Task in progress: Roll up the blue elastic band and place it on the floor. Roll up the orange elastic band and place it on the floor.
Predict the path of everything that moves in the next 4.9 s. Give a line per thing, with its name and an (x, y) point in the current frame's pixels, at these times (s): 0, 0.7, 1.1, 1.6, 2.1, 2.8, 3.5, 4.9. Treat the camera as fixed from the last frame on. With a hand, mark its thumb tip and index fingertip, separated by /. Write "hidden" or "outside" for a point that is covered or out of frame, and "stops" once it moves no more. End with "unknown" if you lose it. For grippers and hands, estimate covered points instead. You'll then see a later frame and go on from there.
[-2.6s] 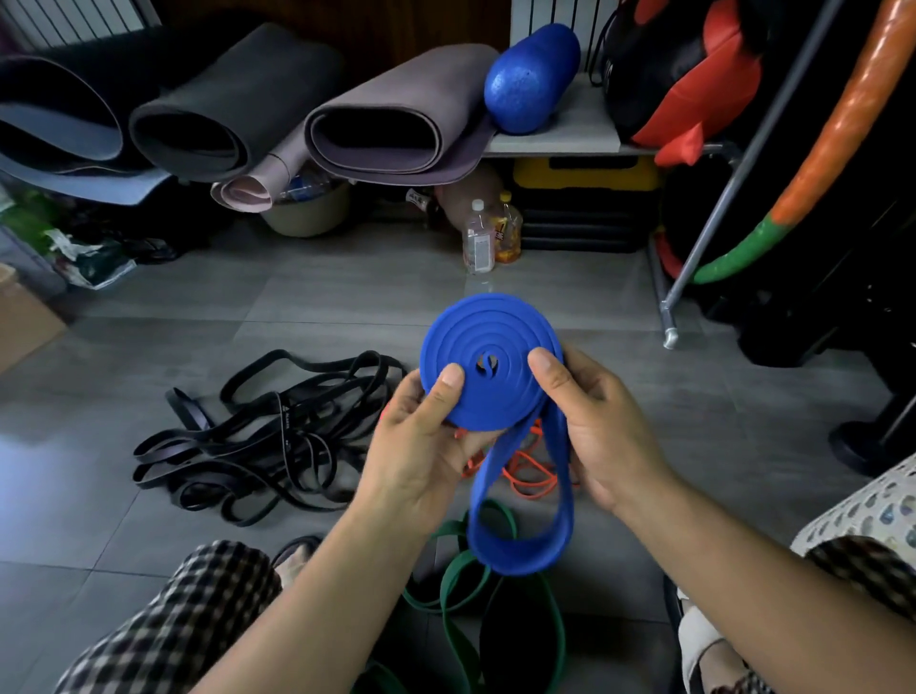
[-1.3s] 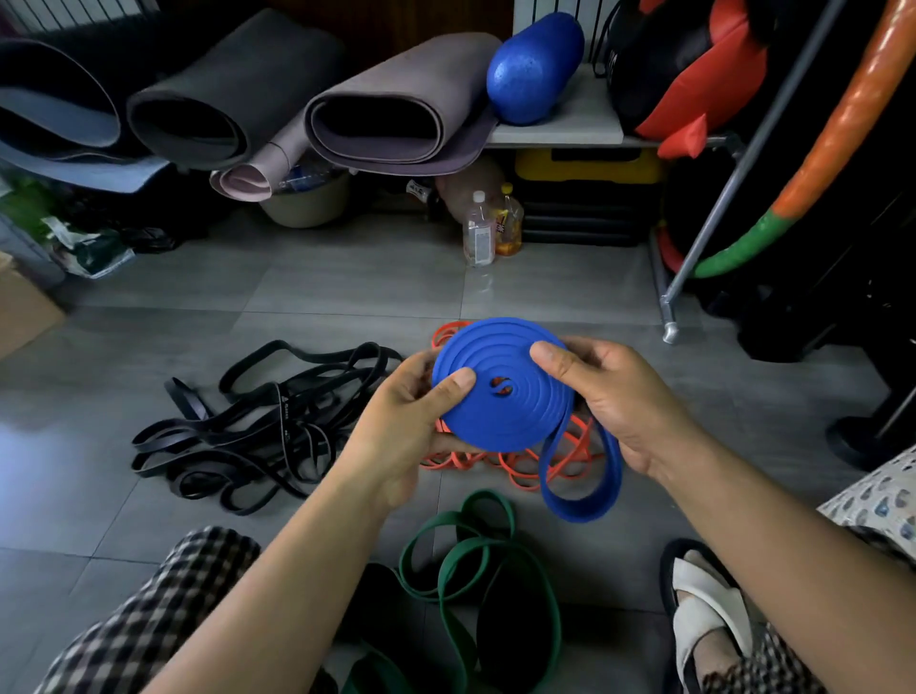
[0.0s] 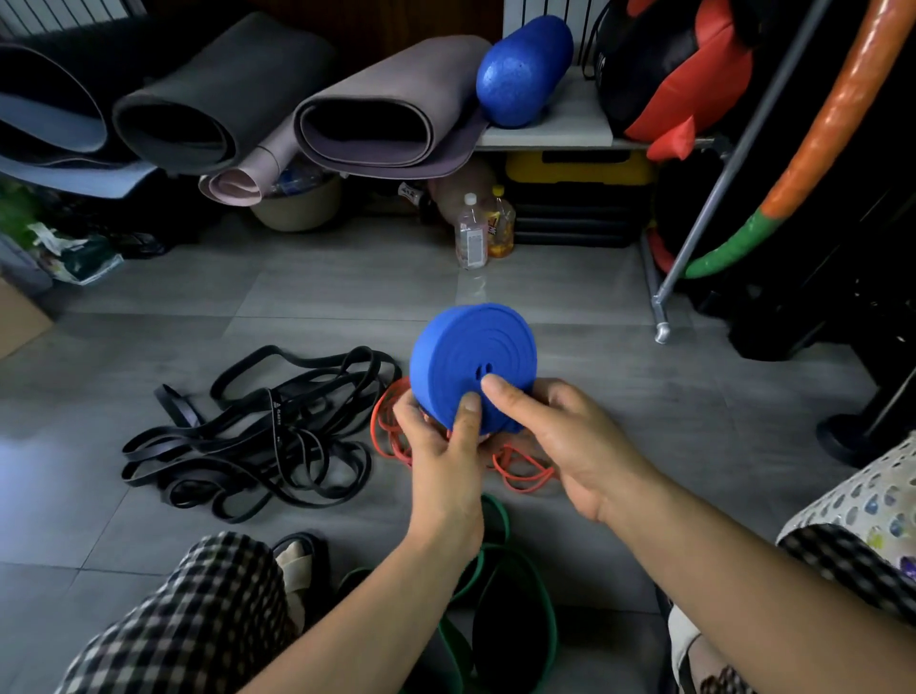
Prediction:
blue elastic band: (474, 366) (582, 416) (641, 473) (641, 481) (642, 481) (643, 493) stops
orange elastic band: (518, 464) (518, 464) (518, 464) (518, 464) (518, 464) (518, 464) (537, 357) (412, 301)
left hand: (475, 387)/(451, 379) (610, 484)/(575, 440) (563, 525)/(538, 503) unknown
right hand: (476, 383)/(474, 394) (549, 419)/(580, 413) (619, 493)/(675, 461) (617, 501)/(672, 464) (618, 487)/(678, 461) (546, 458)/(543, 443) (491, 417)/(493, 408) (459, 305)/(473, 312)

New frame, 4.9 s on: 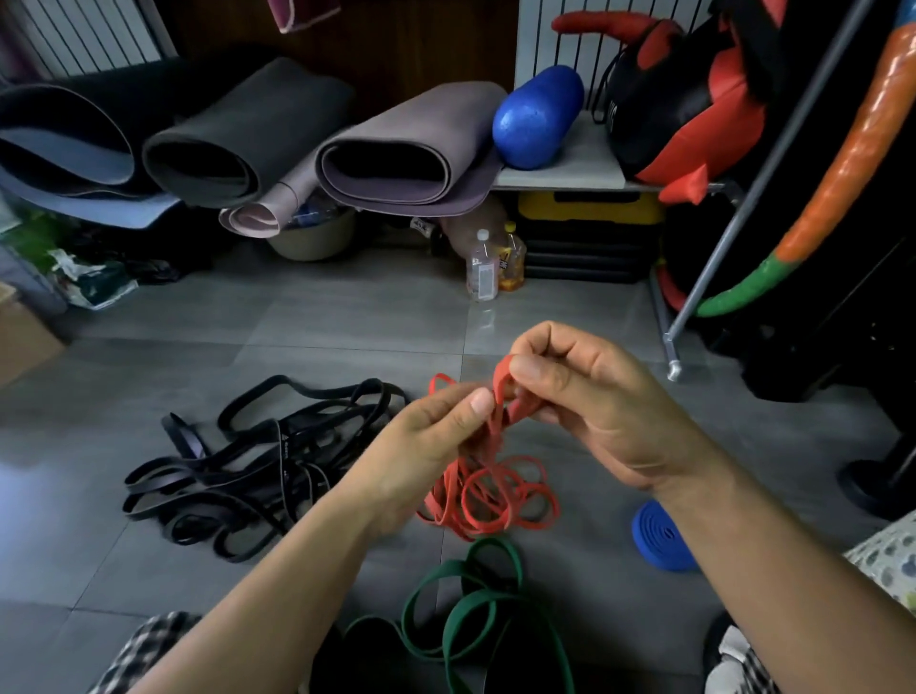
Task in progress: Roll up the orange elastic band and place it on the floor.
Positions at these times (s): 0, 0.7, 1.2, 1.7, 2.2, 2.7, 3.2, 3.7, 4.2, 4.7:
orange elastic band: (499, 408) (489, 416) (499, 440) (496, 423) (495, 407) (515, 437) (514, 427) (504, 407) (528, 392) (514, 375)
left hand: (511, 401)/(521, 398) (491, 385)/(507, 451) (494, 427)/(502, 436) (493, 417)/(500, 439) (500, 398)/(497, 428) (511, 435)/(504, 444) (514, 433)/(516, 451) (511, 394)/(534, 419) (513, 418)/(515, 391) (525, 400)/(513, 384)
right hand: (500, 367)/(515, 374) (531, 376)/(510, 371) (507, 475)/(502, 440) (510, 432)/(500, 414) (501, 420)/(484, 393) (504, 459)/(510, 446) (501, 447)/(497, 424) (498, 430)/(485, 397) (525, 397)/(518, 381) (518, 373)/(513, 357)

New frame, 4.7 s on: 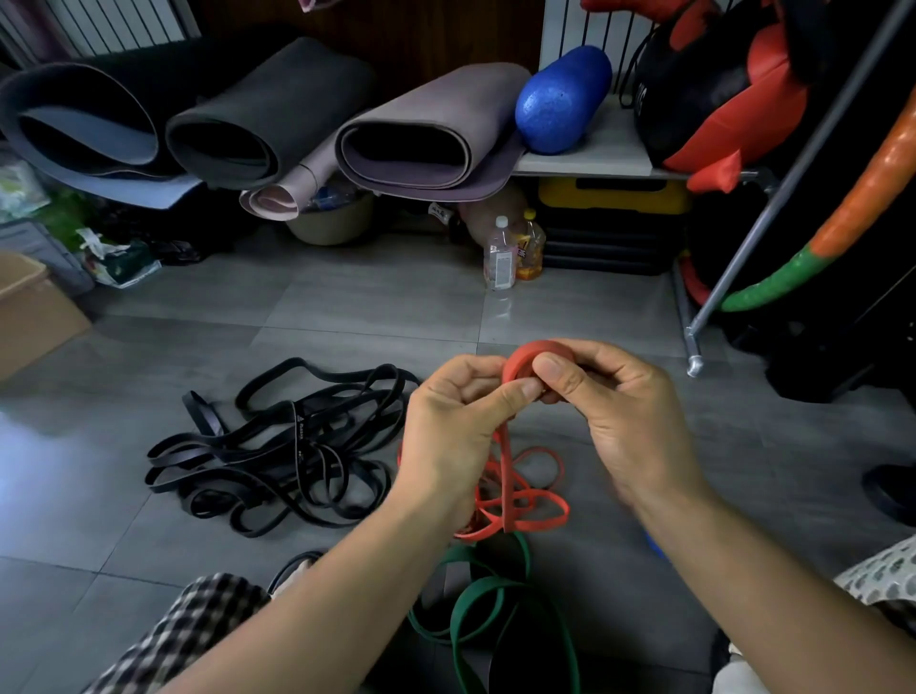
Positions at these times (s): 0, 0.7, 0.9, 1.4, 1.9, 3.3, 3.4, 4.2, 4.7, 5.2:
orange elastic band: (532, 362) (530, 390) (542, 364) (572, 315) (579, 303) (557, 350) (557, 353) (561, 350) (566, 300) (560, 371)
left hand: (544, 387)/(532, 371) (528, 393)/(544, 383) (534, 391)/(535, 350) (548, 337)/(558, 290) (570, 323)/(554, 284) (566, 380)/(558, 363) (564, 380)/(566, 366) (549, 369)/(546, 346) (563, 335)/(568, 305) (546, 378)/(574, 363)
right hand: (538, 359)/(533, 343) (525, 408)/(527, 385) (539, 379)/(535, 352) (566, 323)/(565, 293) (587, 314)/(565, 288) (557, 347)/(547, 349) (551, 352)/(547, 350) (560, 348)/(554, 333) (591, 306)/(555, 294) (541, 374)/(537, 355)

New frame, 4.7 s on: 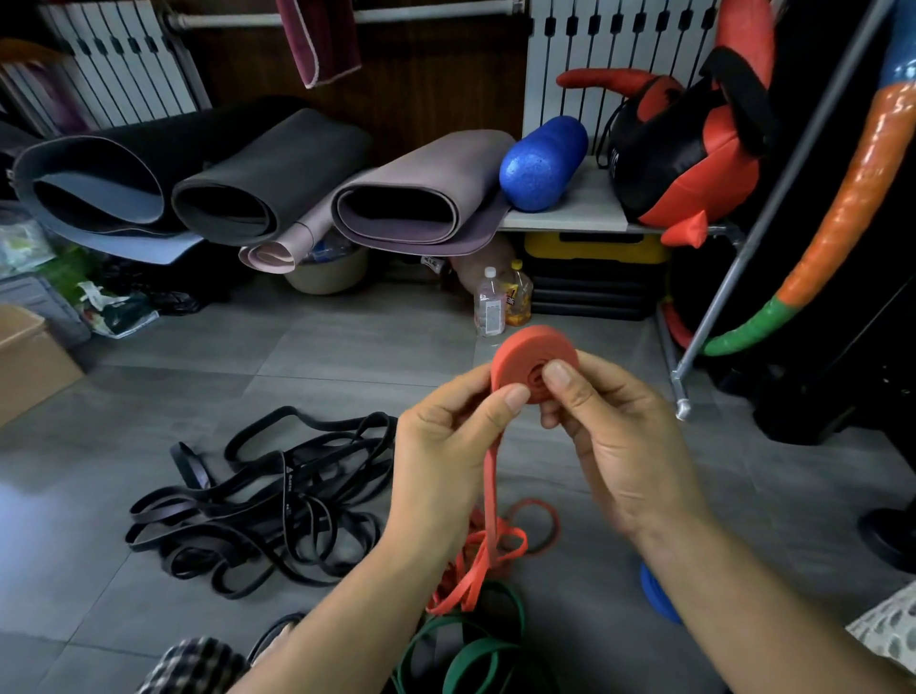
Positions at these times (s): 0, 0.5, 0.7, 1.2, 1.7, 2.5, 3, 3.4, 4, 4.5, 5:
orange elastic band: (532, 365) (534, 428) (536, 406) (521, 369) (526, 421) (525, 444) (537, 402) (538, 382) (554, 422) (541, 397) (553, 434)
left hand: (531, 397)/(536, 368) (521, 435)/(545, 421) (521, 429)/(525, 391) (509, 371)/(525, 348) (514, 435)/(514, 404) (506, 440)/(518, 437) (526, 424)/(525, 401) (525, 393)/(524, 371) (524, 434)/(523, 414) (528, 414)/(530, 386) (535, 444)/(545, 415)
right hand: (552, 373)/(522, 359) (516, 432)/(512, 412) (522, 407)/(524, 385) (535, 381)/(524, 337) (521, 423)/(516, 405) (518, 456)/(508, 416) (550, 395)/(540, 384) (555, 384)/(532, 384) (549, 422)/(545, 404) (553, 394)/(538, 393) (542, 429)/(528, 415)

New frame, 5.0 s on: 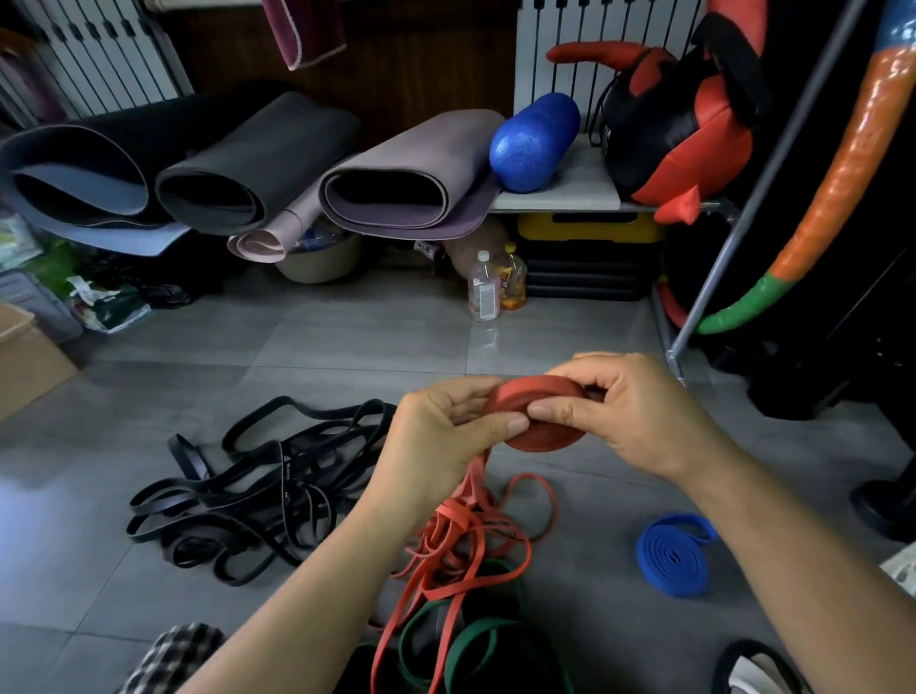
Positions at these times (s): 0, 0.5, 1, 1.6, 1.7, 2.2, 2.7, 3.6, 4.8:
orange elastic band: (538, 412) (544, 405) (552, 344) (548, 401) (547, 395) (532, 397) (549, 440) (567, 356) (569, 380)
left hand: (521, 423)/(530, 393) (520, 408)/(521, 394) (532, 365)/(542, 349) (529, 404)/(537, 374) (527, 407)/(531, 380) (508, 391)/(534, 372) (526, 419)/(518, 379) (539, 377)/(556, 370) (532, 388)/(540, 375)
right hand: (526, 407)/(514, 394) (546, 389)/(536, 382) (576, 336)/(547, 328) (535, 388)/(527, 378) (534, 377)/(530, 368) (525, 397)/(531, 346) (526, 438)/(542, 427) (572, 347)/(560, 340) (566, 358)/(561, 348)

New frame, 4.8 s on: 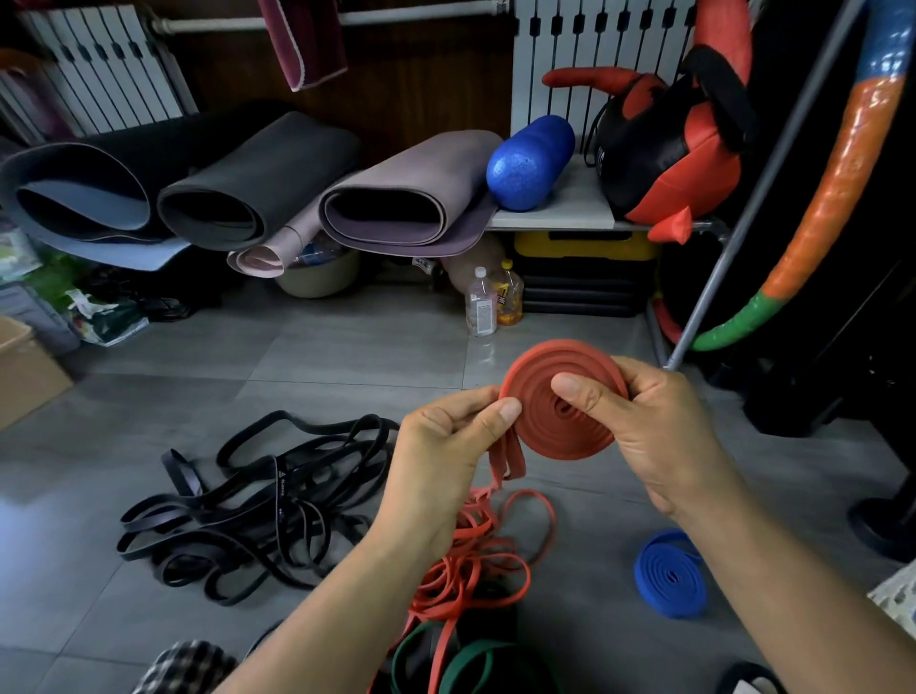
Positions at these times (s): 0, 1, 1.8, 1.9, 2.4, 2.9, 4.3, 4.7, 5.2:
orange elastic band: (563, 401) (580, 403) (581, 440) (582, 441) (577, 405) (570, 399) (555, 409) (554, 439) (567, 407)
left hand: (526, 408)/(534, 395) (543, 418)/(547, 412) (535, 426)/(564, 410) (540, 427)/(558, 408) (539, 421)/(552, 407) (542, 431)/(552, 418) (523, 418)/(536, 411) (522, 429)/(535, 415) (534, 426)/(557, 423)
right hand: (559, 379)/(554, 369) (566, 389)/(569, 381) (549, 438)/(544, 411) (548, 428)/(545, 413) (569, 367)/(569, 365) (573, 365)/(562, 362) (563, 383)/(554, 375) (530, 416)/(542, 401) (570, 366)/(575, 364)

